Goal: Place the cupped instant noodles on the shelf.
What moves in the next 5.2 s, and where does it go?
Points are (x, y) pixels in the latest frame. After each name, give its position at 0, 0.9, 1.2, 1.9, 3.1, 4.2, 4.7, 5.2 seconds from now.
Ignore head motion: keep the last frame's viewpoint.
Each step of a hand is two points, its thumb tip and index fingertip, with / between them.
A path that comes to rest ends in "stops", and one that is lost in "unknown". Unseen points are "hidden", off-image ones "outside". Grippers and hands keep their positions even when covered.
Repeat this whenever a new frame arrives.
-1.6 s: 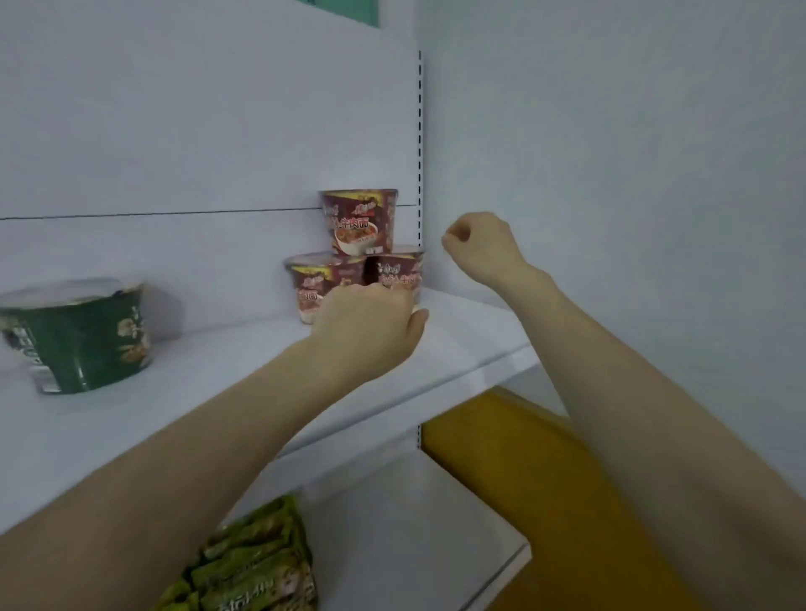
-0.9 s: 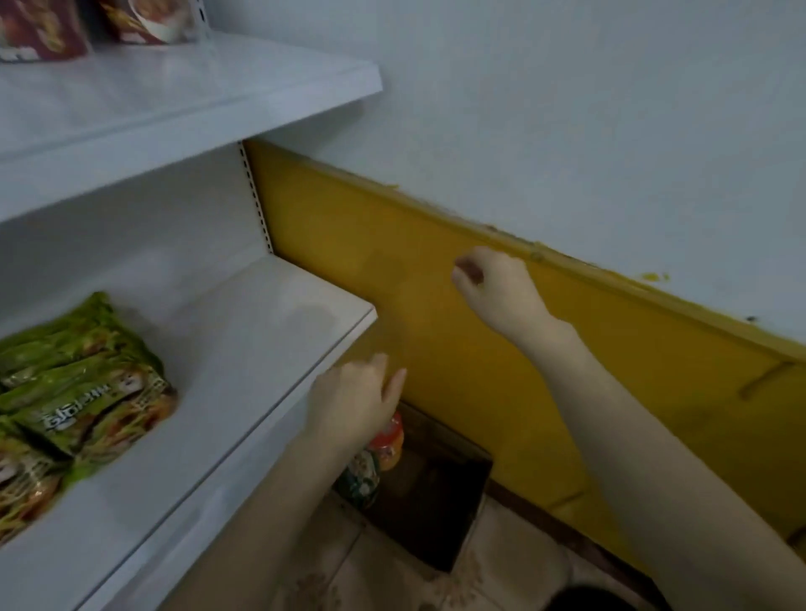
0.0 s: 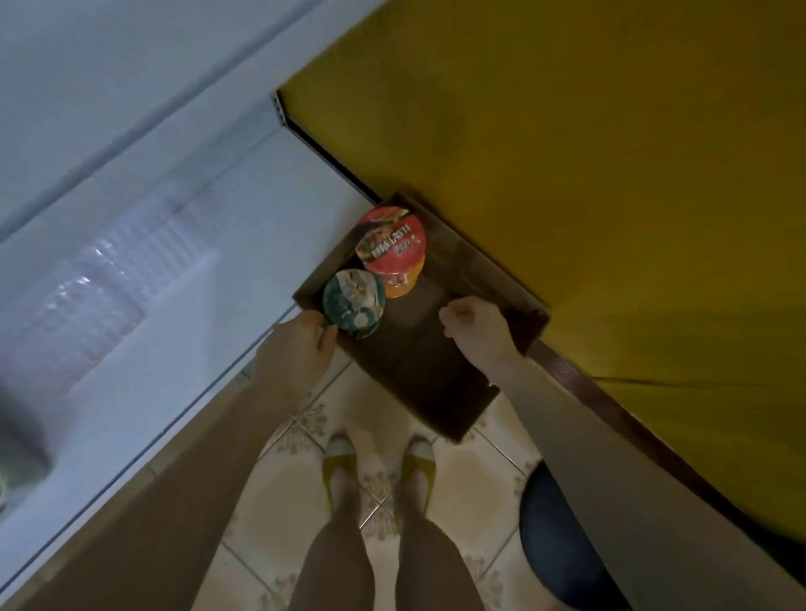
green noodle cup: (354, 300) (364, 306) (397, 333) (420, 345) (451, 350) hidden hidden hidden
green noodle cup with yellow promo label: hidden hidden (361, 310) (364, 323) (393, 318) hidden hidden hidden
left hand: (330, 317)/(321, 327) (340, 304)/(338, 302) (355, 298)/(348, 300) (361, 302)/(354, 297) (373, 293)/(373, 286) unknown
right hand: (441, 308)/(443, 309) (373, 306)/(384, 304) (409, 328)/(416, 326) (431, 338)/(435, 336) (463, 334)/(467, 324) unknown

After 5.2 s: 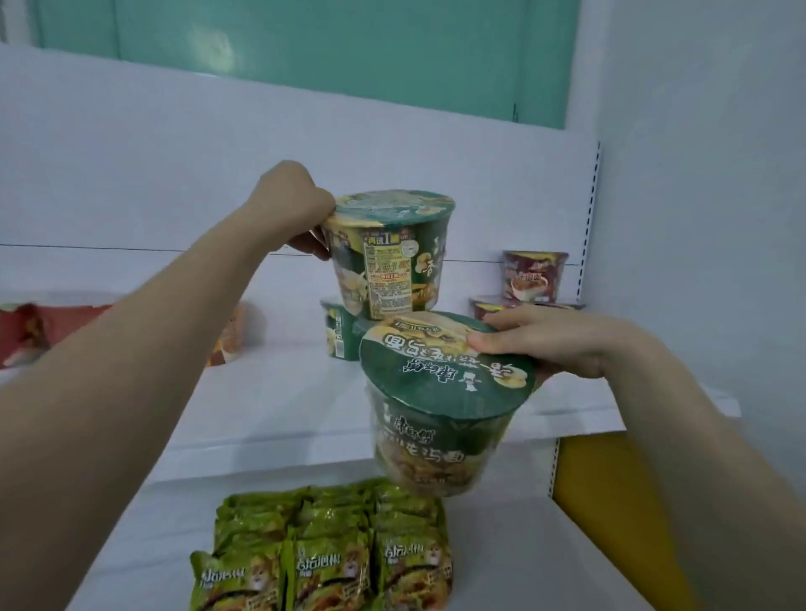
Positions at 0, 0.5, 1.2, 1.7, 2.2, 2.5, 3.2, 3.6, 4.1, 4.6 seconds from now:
green noodle cup: (443, 401) (434, 340) (426, 333) (425, 323) (425, 324) (426, 323) (423, 323) (423, 323) (423, 323) hidden
green noodle cup with yellow promo label: (388, 252) (370, 243) (374, 263) (380, 270) (391, 276) (390, 277) (390, 274) (390, 274) (390, 274) hidden
left hand: (316, 208)/(322, 228) (320, 209)/(326, 222) (337, 231)/(342, 242) (347, 239)/(350, 249) (358, 245)/(363, 255) (359, 242)/(364, 254) (391, 270)/(372, 275) (462, 351)/(437, 355) outside outside
right hand: (461, 340)/(464, 355) (451, 303)/(459, 320) (441, 306)/(450, 320) (442, 304)/(445, 309) (440, 303)/(445, 305) (441, 303)/(447, 305) (443, 274)/(448, 281) (467, 288)/(465, 287) (678, 484)/(670, 481) outside

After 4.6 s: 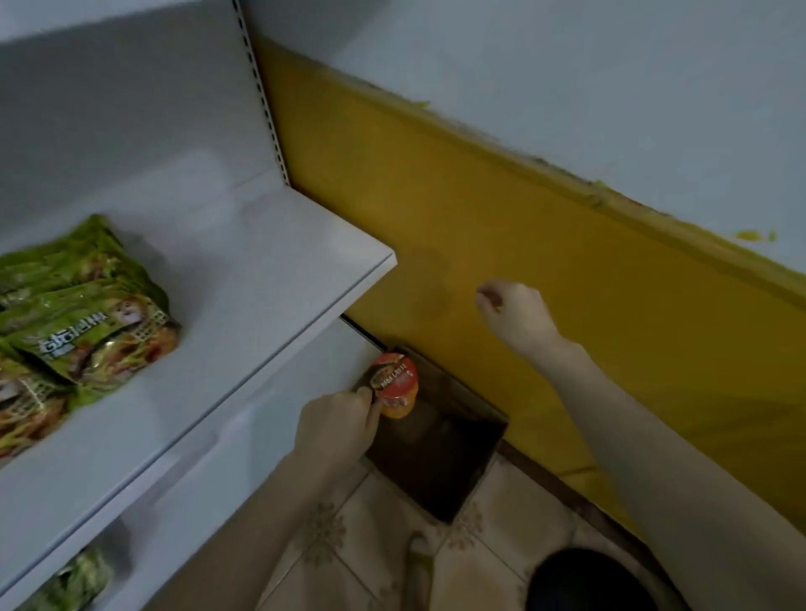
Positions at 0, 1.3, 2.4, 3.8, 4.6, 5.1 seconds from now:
red braised beef noodle cup: (394, 377) (392, 376) (431, 455) (396, 475) hidden hidden
orange noodle cup: (398, 404) (398, 404) (398, 386) (348, 282) hidden hidden
left hand: (373, 429)/(357, 434) (376, 410)/(371, 416) (388, 390)/(380, 393) (251, 231)/(267, 275) unknown
right hand: (480, 289)/(477, 293) (411, 363)/(411, 364) (449, 435)/(446, 436) (398, 384)/(412, 407) unknown

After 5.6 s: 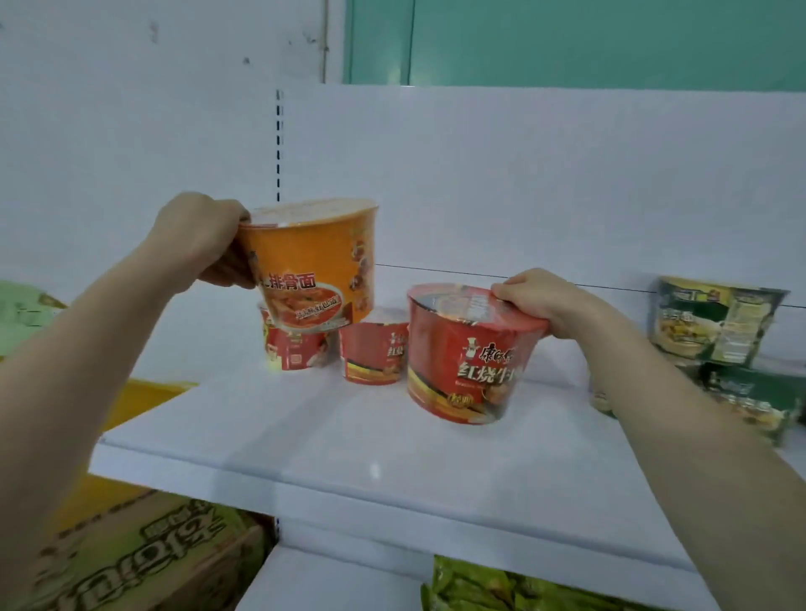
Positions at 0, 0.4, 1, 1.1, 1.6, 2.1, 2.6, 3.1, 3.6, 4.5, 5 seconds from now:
red braised beef noodle cup: (471, 353) (378, 263) (365, 278) (369, 280) (380, 285) stops
orange noodle cup: (311, 265) (237, 290) (269, 295) (265, 296) (312, 308) (498, 372) (561, 411) (558, 396) (549, 387) (533, 368) (532, 370)
left hand: (242, 222)/(253, 253) (171, 246)/(177, 278) (215, 246)/(218, 272) (212, 248)/(217, 274) (262, 258)/(263, 285) (445, 317)/(447, 345) (506, 340)/(512, 381) (539, 463)/(510, 450) stops
right hand: (493, 289)/(490, 307) (429, 246)/(422, 245) (414, 257)/(405, 270) (417, 261)/(408, 273) (433, 236)/(435, 249) (556, 288)/(549, 309) (618, 369)/(612, 377) (623, 342)/(613, 348) (554, 373)/(557, 347) (535, 356)/(542, 341) (535, 356)/(543, 333)

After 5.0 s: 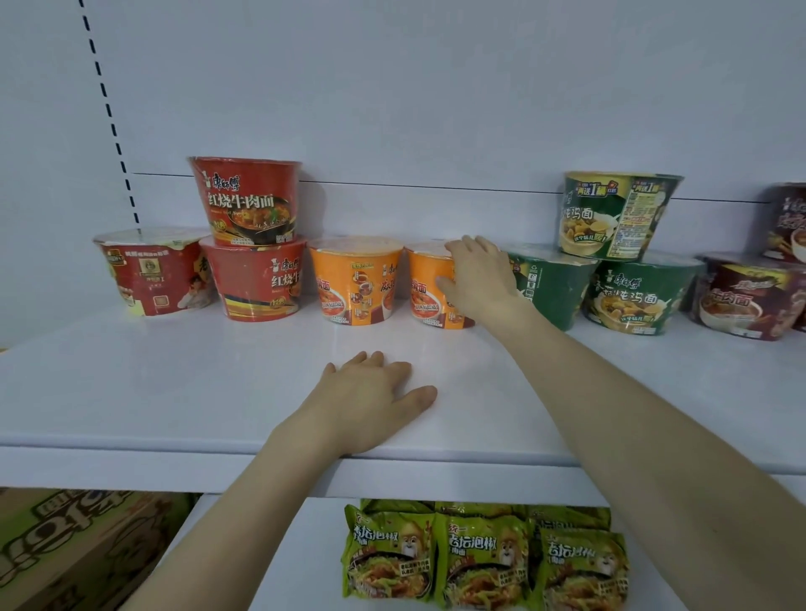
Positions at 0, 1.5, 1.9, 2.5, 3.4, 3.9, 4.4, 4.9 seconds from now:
left hand: (432, 385)/(407, 373) outside outside outside outside outside outside outside
right hand: (438, 270)/(447, 245) outside outside outside outside outside outside outside

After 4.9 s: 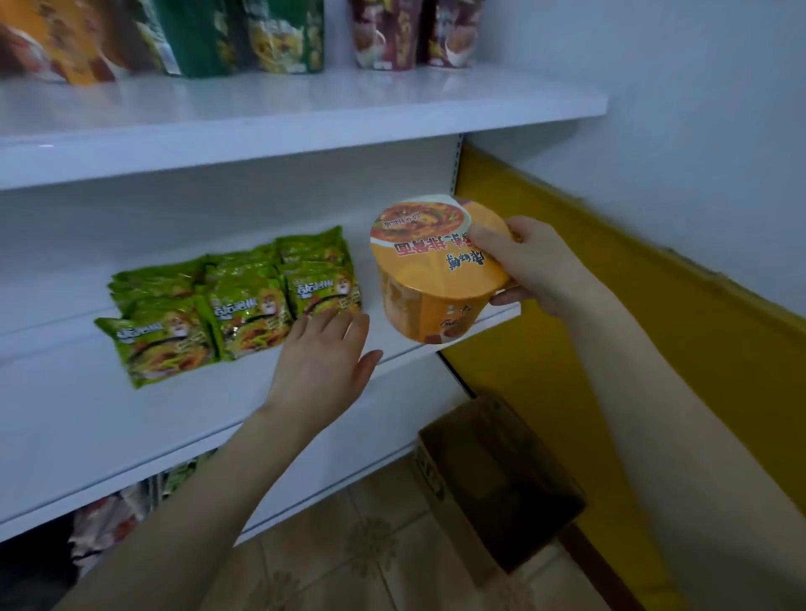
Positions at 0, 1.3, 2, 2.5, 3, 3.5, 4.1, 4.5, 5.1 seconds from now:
orange noodle cup: (438, 267) outside outside outside stops
left hand: (372, 352)/(351, 333) outside outside outside outside outside outside outside outside
right hand: (470, 221)/(480, 226) outside outside outside outside outside outside outside outside

